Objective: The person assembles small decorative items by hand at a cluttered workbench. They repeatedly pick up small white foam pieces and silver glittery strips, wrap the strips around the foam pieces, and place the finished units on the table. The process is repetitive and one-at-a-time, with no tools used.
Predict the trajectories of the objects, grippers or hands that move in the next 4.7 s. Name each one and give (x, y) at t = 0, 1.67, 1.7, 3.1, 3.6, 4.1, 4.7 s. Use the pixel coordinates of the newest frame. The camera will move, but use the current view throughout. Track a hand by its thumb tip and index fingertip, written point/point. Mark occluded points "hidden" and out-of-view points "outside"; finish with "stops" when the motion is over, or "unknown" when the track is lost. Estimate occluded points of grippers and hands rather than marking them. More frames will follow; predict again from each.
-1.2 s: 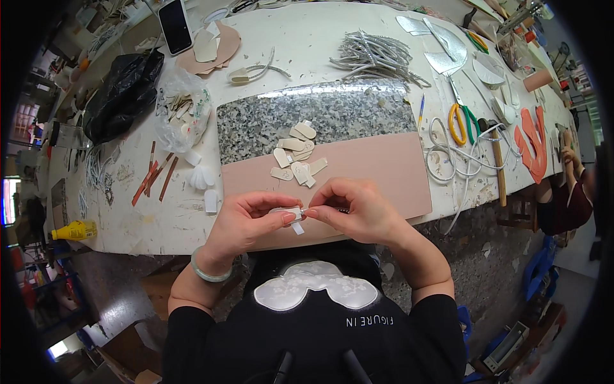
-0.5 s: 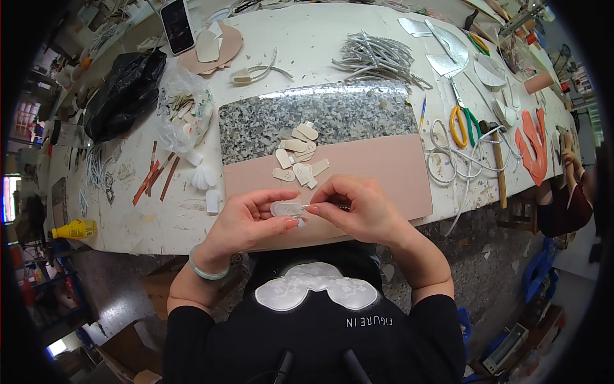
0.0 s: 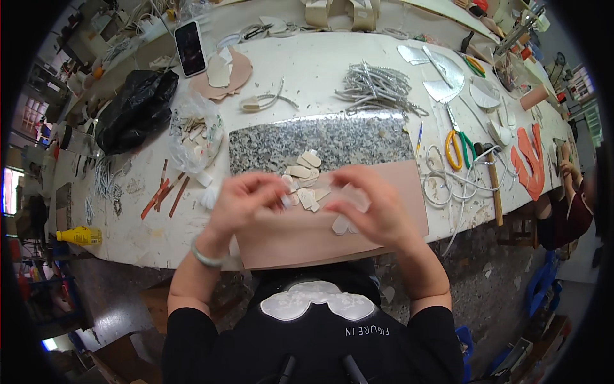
beige oval tab with white backing: (286, 199) (251, 105) stops
silver glitter strip: hidden (371, 162) (369, 167) (311, 229) (398, 200) (373, 187) (353, 204)
beige oval tab: hidden (297, 171) (298, 171) (304, 217) (320, 213) (308, 199) (313, 207)
left hand: (278, 186)/(283, 180) (293, 178)/(288, 169) (294, 180)/(289, 172) (301, 227)/(308, 222) (301, 212)/(308, 221) (315, 209)/(318, 193) (314, 218)/(318, 205)
right hand: (333, 203)/(337, 182) (365, 174)/(369, 170) (360, 178)/(363, 173) (327, 225)/(319, 218) (364, 227)/(366, 226) (348, 205)/(347, 190) (349, 219)/(344, 204)

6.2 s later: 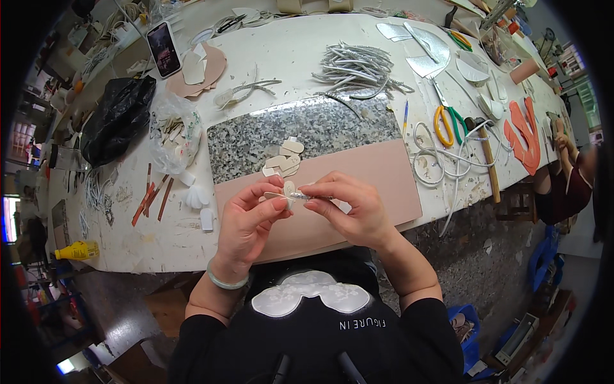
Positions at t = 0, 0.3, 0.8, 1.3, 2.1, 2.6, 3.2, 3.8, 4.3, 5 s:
silver glitter strip: (309, 197) (311, 198) (312, 200) (313, 200) (308, 202) (381, 186) (365, 201) (350, 215) stops
beige oval tab: (278, 195) (279, 195) (279, 195) (281, 193) (283, 200) (353, 185) (390, 183) (327, 213) (317, 215) (313, 216)
thin white foam piece: (328, 212) (328, 212) (328, 212) (328, 212) (328, 212) (328, 212) (343, 217) (314, 194) (316, 210) (315, 214)
left hand: (275, 203)/(276, 189) (279, 202)/(279, 186) (278, 201)/(278, 185) (281, 200)/(281, 183) (284, 209)/(284, 191) (230, 197)/(225, 179) (332, 228)/(340, 211) (308, 196)/(312, 180) (297, 212)/(316, 195) (292, 217)/(311, 198)
right hand: (312, 204)/(305, 190) (311, 205)/(305, 193) (309, 205)/(304, 194) (310, 206)/(302, 196) (301, 211)/(308, 203) (363, 197)/(371, 183) (390, 198)/(387, 191) (340, 223)/(334, 200) (330, 224)/(341, 198) (325, 226)/(341, 200)

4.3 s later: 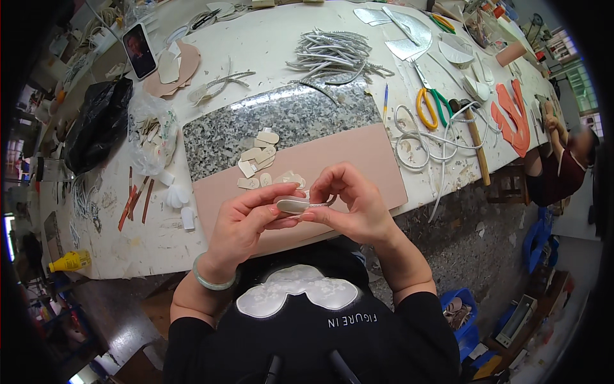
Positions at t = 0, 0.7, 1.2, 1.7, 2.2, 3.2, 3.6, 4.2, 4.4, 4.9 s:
silver glitter strip: (323, 204) (327, 205) (325, 206) (316, 206) (293, 206) (208, 76) (230, 72) stops
beige oval tab: (292, 206) (287, 209) (285, 210) (280, 207) hidden hidden (200, 92) stops
silver glitter strip: (319, 90) (319, 90) (319, 90) (319, 90) (319, 90) (319, 90) (313, 85) (319, 129) (363, 170) (359, 176)
beige oval tab: hidden hidden hidden hidden hidden hidden (294, 183) (294, 183) (294, 184) (292, 170)
left hand: (273, 205)/(292, 186) (268, 210)/(287, 189) (267, 212)/(285, 191) (275, 213)/(280, 191) (272, 212)/(280, 192) (201, 87)/(199, 86) (210, 85)/(204, 77) (309, 206)/(307, 189) (299, 201)/(294, 181) (279, 176)/(276, 174)
right hand: (308, 215)/(318, 187) (302, 218)/(318, 190) (299, 218)/(316, 190) (294, 216)/(298, 186) (291, 213)/(297, 206) (318, 155)/(324, 125) (314, 89)/(321, 84) (336, 136)/(327, 123) (342, 169)/(339, 160) (296, 179)/(294, 160)

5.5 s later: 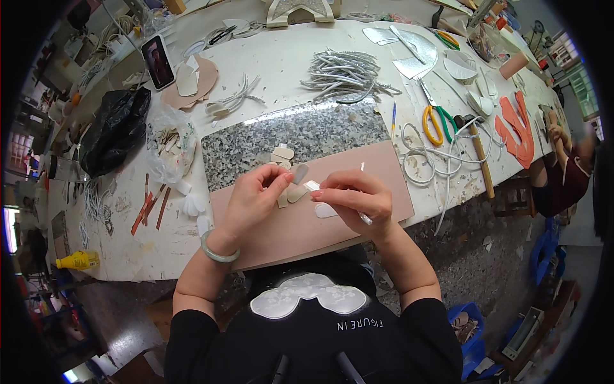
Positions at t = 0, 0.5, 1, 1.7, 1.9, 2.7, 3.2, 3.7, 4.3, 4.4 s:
silver glitter strip: (364, 197) (354, 199) (380, 191) (357, 218) (353, 222) (331, 209) (330, 213) (329, 213) (346, 216) (379, 206)
beige oval tab: (298, 175) (297, 196) (303, 196) (304, 214) (312, 213) (297, 214) (300, 214) (301, 214) (315, 213) (344, 201)
left hand: (287, 172)/(288, 174) (290, 201)/(301, 197) (285, 198)/(294, 199) (305, 218)/(308, 198) (304, 224)/(310, 202) (292, 218)/(289, 205) (297, 216)/(293, 204) (297, 214)/(294, 202) (305, 207)/(302, 189) (310, 207)/(309, 191)
right hand: (325, 199)/(316, 193) (314, 202)/(309, 191) (337, 196)/(330, 199) (324, 223)/(318, 212) (320, 228)/(321, 203) (325, 220)/(322, 201) (319, 223)/(319, 210) (319, 222)/(318, 209) (336, 220)/(340, 216) (356, 211)/(360, 209)

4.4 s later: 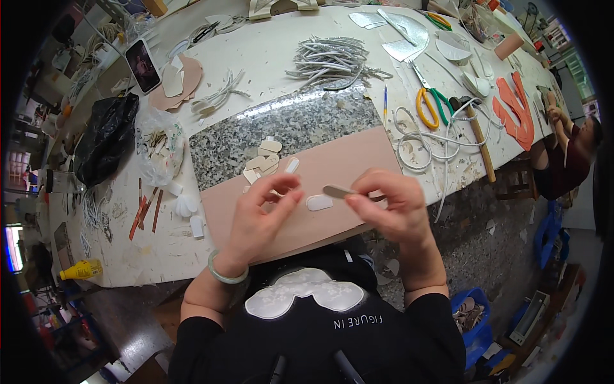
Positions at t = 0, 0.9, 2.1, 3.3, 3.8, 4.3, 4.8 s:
thin white foam piece: (319, 202) (327, 190) (313, 224) (308, 226) (304, 230) hidden hidden
silver glitter strip: (369, 197) (376, 197) (339, 227) (335, 225) (327, 227) (305, 220) (280, 205)
beige oval tab: (336, 192) (347, 191) (309, 232) (302, 230) (298, 231) (289, 219) (251, 167)
left hand: (300, 201)/(298, 184) (318, 212)/(324, 196) (291, 225)/(309, 215) (299, 231)/(305, 216) (296, 231)/(303, 218) (296, 225)/(303, 207) (264, 209)/(268, 207)
right hand: (346, 203)/(351, 201) (360, 201)/(361, 194) (336, 233)/(334, 225) (328, 229)/(328, 224) (320, 236)/(322, 225) (313, 231)/(319, 225) (295, 210)/(290, 201)

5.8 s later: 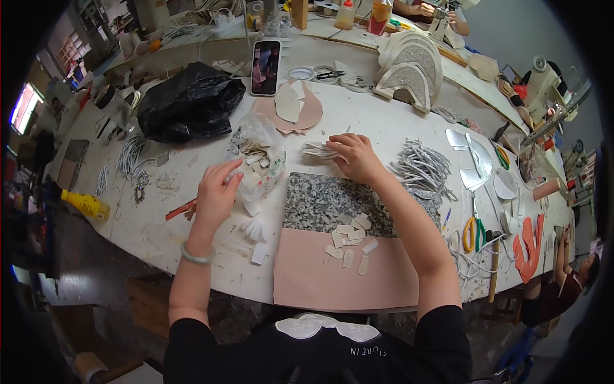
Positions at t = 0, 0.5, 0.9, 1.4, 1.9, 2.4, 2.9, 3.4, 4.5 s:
pile of beige oval tabs: (350, 235) (350, 235) (350, 232) (407, 252) (409, 242) stops
small bunch of beige tabs: (255, 154) (257, 160) (251, 157) (309, 194) (348, 242) (348, 242) (348, 242) (348, 242) hidden
beige tab with white tape: hidden hidden hidden hidden (360, 247) (360, 251) (354, 263) (342, 272) hidden
stack of white foam pieces: (259, 252) (259, 252) (259, 252) (259, 252) (259, 252) (259, 252) (259, 252) hidden (276, 261)
left hand: (243, 176)/(241, 163) (261, 171)/(255, 157) (255, 162)/(249, 159) (306, 184)/(303, 179) (344, 235)/(344, 224) (353, 255)/(356, 252) (342, 263)/(344, 261) (290, 261)/(281, 254) (272, 262)/(276, 248)
right hand: (336, 158)/(330, 146) (367, 210)/(366, 194) (333, 263)/(328, 246) (393, 252)/(397, 244) (373, 247)/(368, 240) (368, 260)/(372, 251) (370, 264)/(365, 260) (358, 303)/(360, 302) (312, 256)/(307, 237)

